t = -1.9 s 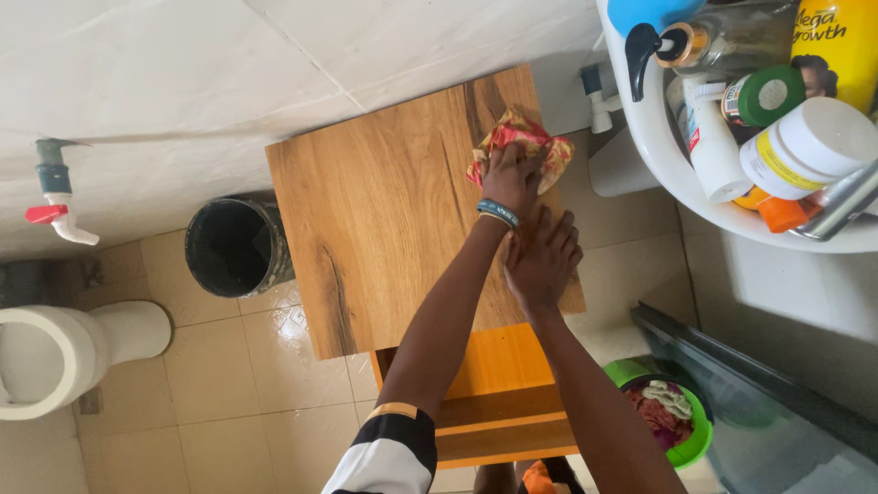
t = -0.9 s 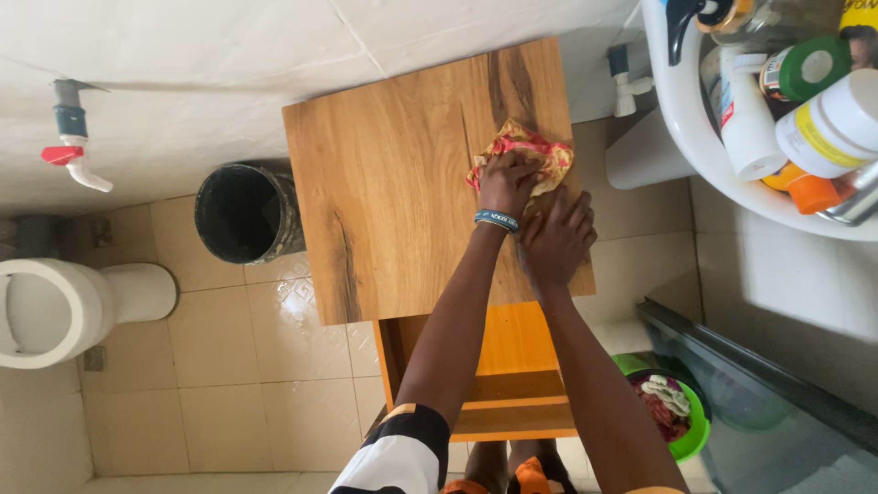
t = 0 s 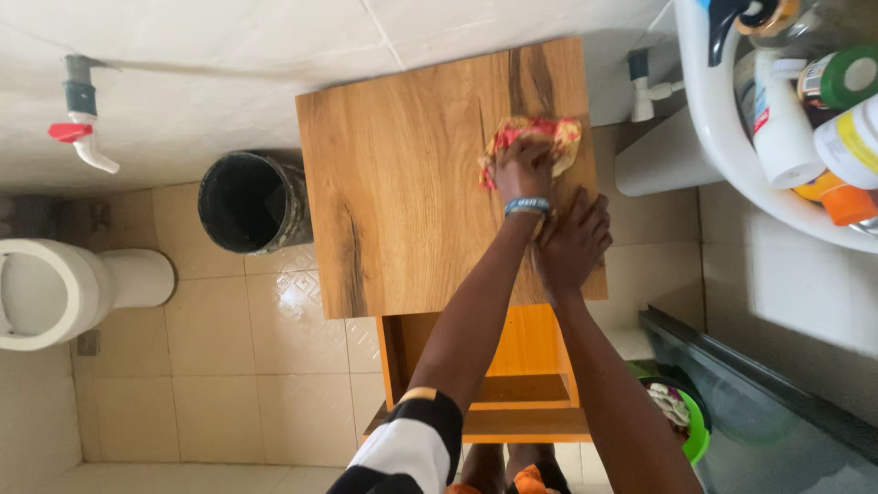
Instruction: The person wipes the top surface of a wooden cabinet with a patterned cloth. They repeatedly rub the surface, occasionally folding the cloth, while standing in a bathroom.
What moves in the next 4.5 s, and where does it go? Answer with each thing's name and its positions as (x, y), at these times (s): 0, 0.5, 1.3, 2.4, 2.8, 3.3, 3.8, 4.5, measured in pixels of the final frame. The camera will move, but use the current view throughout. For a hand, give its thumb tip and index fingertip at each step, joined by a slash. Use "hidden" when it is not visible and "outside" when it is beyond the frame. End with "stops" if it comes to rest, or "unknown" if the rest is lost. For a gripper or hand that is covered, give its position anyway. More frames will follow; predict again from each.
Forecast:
red and yellow patterned cloth: (531, 147) (520, 183) (503, 188) (530, 201) (534, 260) (568, 191) (567, 262) (570, 286)
left hand: (551, 156)/(548, 148) (538, 198)/(536, 188) (524, 202)/(518, 193) (547, 214)/(547, 204) (550, 274)/(550, 265) (584, 201)/(587, 194) (581, 283)/(586, 275) (582, 309)/(590, 301)
right hand: (553, 211)/(586, 189) (550, 208)/(589, 188) (566, 218)/(589, 191) (601, 225)/(588, 249) (626, 236)/(607, 255) (647, 244)/(619, 258) (662, 261)/(626, 256) (611, 348)/(586, 347)

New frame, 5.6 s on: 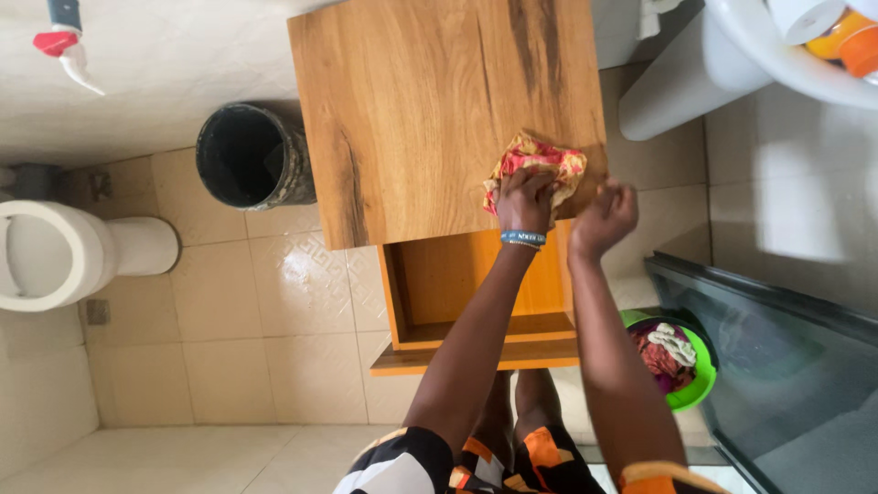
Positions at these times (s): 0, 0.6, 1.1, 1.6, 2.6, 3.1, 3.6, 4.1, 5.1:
red and yellow patterned cloth: (535, 173) (500, 169) (486, 185) (487, 184) (485, 179) (486, 191) (467, 177) (436, 159) (441, 197)
left hand: (551, 184)/(550, 176) (518, 175)/(517, 166) (502, 192)/(498, 183) (503, 186)/(500, 180) (502, 181)/(501, 176) (504, 190)/(497, 185) (486, 172)/(478, 168) (455, 159)/(450, 155) (460, 194)/(451, 191)
right hand: (611, 182)/(606, 188) (577, 145)/(588, 115) (554, 142)/(569, 110) (547, 144)/(572, 108) (553, 141)/(575, 111) stops

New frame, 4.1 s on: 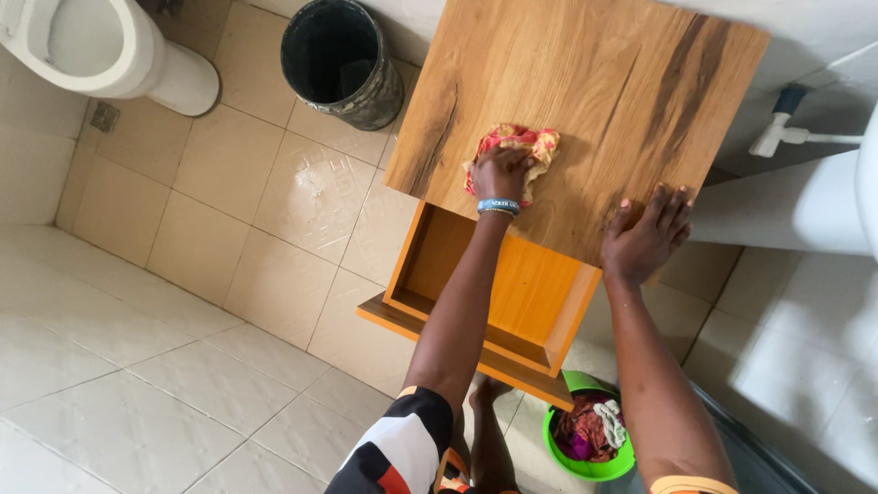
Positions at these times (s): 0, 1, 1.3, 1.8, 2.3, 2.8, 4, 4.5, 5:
red and yellow patterned cloth: (512, 155) (496, 191) (502, 172) (523, 191) (530, 210) (542, 183) (542, 178) (546, 187) (556, 146)
left hand: (528, 165)/(527, 159) (514, 198)/(509, 190) (521, 178)/(514, 170) (541, 195)/(535, 190) (553, 221)/(546, 215) (562, 192)/(556, 185) (560, 185)/(555, 176) (565, 198)/(560, 190) (577, 160)/(571, 151)

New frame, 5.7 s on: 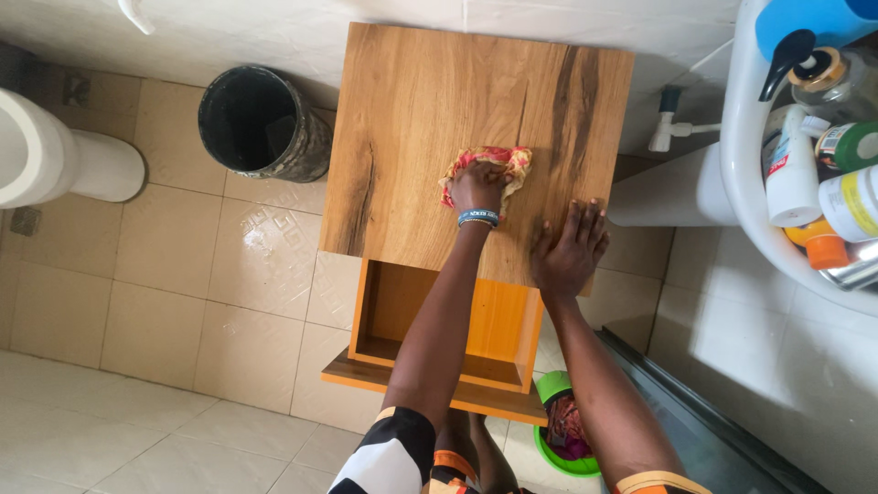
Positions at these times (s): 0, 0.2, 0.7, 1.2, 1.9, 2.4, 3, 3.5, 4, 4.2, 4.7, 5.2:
red and yellow patterned cloth: (486, 174) (484, 187) (483, 160) (481, 192) (483, 198) (484, 163) (480, 183) (481, 207) (472, 151) (472, 161) (484, 116) (500, 128)
left hand: (505, 180)/(500, 174) (504, 194)/(500, 187) (501, 166)/(497, 159) (503, 201)/(496, 193) (502, 208)/(497, 201) (501, 172)/(497, 162) (500, 193)/(495, 186) (501, 217)/(496, 211) (491, 161)/(488, 153) (492, 169)/(490, 158) (503, 121)/(502, 115) (517, 136)/(515, 130)

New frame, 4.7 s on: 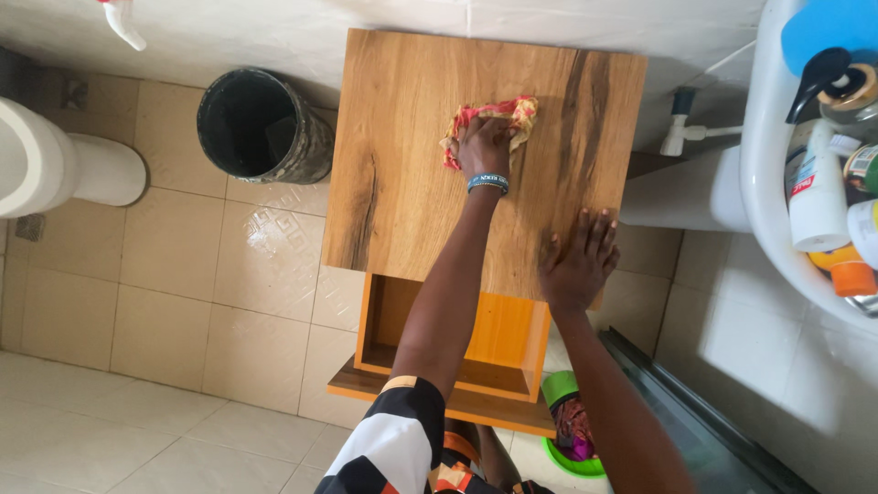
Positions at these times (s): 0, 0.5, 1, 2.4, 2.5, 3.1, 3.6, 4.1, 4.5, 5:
red and yellow patterned cloth: (488, 129) (506, 142) (513, 106) (438, 94) (434, 117) (426, 137) (427, 116) (431, 96) (455, 81) (384, 62)
left hand: (508, 134)/(507, 127) (523, 149)/(522, 142) (531, 123)/(531, 115) (454, 103)/(451, 95) (448, 126)/(448, 122) (442, 144)/(438, 138) (441, 123)/(441, 117) (446, 101)/(446, 96) (473, 86)/(471, 79) (397, 56)/(393, 44)
right hand: (557, 236)/(586, 211) (555, 234)/(584, 210) (554, 235)/(583, 212) (554, 232)/(585, 211) (555, 232)/(585, 209) (506, 174)/(528, 144) (489, 160)/(525, 128) stops

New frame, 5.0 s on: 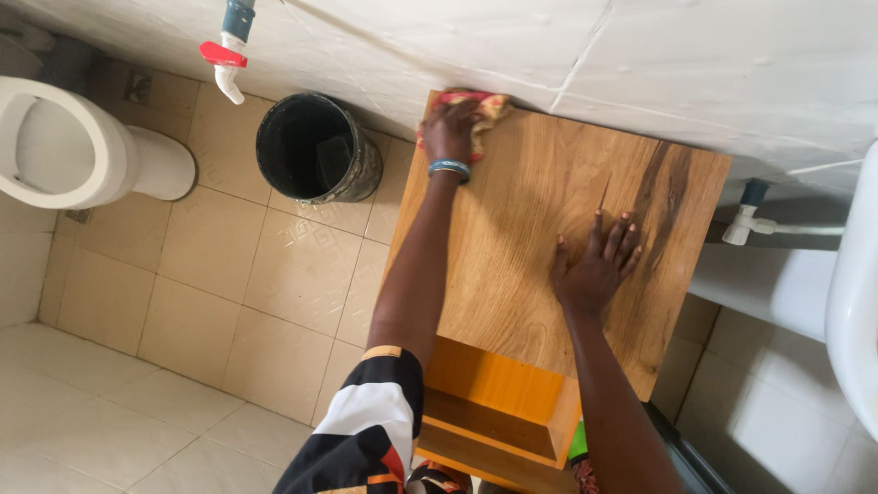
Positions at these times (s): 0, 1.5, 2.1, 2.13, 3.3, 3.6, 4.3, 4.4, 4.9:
red and yellow patterned cloth: (462, 119) (440, 170) (440, 171) (441, 173) (463, 261) (459, 240) (448, 277) (443, 265) (438, 266)
left hand: (476, 115)/(475, 104) (476, 200)/(450, 162) (475, 178)/(453, 138) (475, 183)/(455, 144) (495, 264)/(475, 230) (490, 242)/(470, 210) (477, 272)/(449, 240) (477, 262)/(446, 231) (473, 263)/(442, 235)

